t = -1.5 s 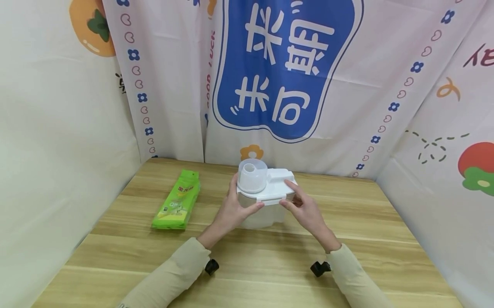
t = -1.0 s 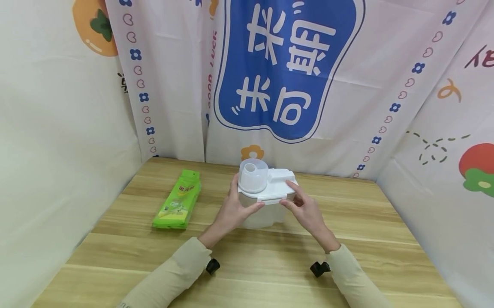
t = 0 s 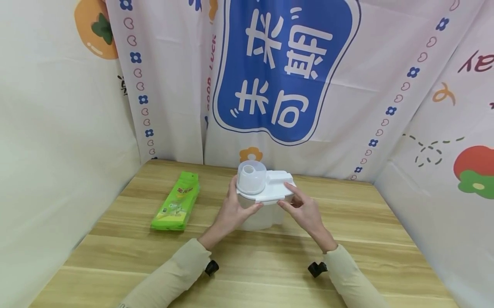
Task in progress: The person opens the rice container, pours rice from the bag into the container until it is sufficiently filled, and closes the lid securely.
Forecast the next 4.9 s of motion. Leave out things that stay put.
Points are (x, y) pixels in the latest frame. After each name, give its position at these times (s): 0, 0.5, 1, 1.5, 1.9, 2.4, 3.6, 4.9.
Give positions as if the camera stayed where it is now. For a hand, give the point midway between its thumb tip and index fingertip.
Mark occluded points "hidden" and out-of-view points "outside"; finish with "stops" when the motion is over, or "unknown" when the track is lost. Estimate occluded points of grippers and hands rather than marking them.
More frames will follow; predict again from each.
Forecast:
left hand: (245, 189) (245, 189) (245, 189) (244, 189) (243, 189) (242, 189) (238, 186) (233, 178)
right hand: (275, 194) (275, 194) (275, 194) (276, 195) (283, 194) (292, 187) (285, 188) (277, 197)

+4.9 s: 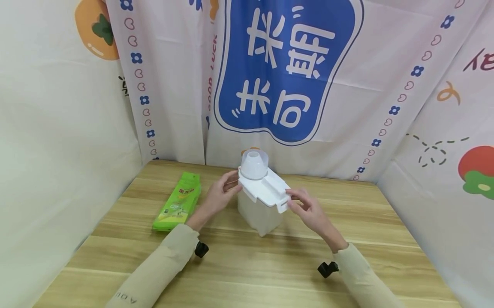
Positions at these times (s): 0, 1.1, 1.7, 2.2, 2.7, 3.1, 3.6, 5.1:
left hand: (234, 179) (257, 197) (261, 197) (261, 196) (262, 198) (262, 198) (263, 199) (272, 197)
right hand: (279, 197) (279, 198) (279, 198) (279, 198) (279, 198) (278, 197) (278, 197) (288, 189)

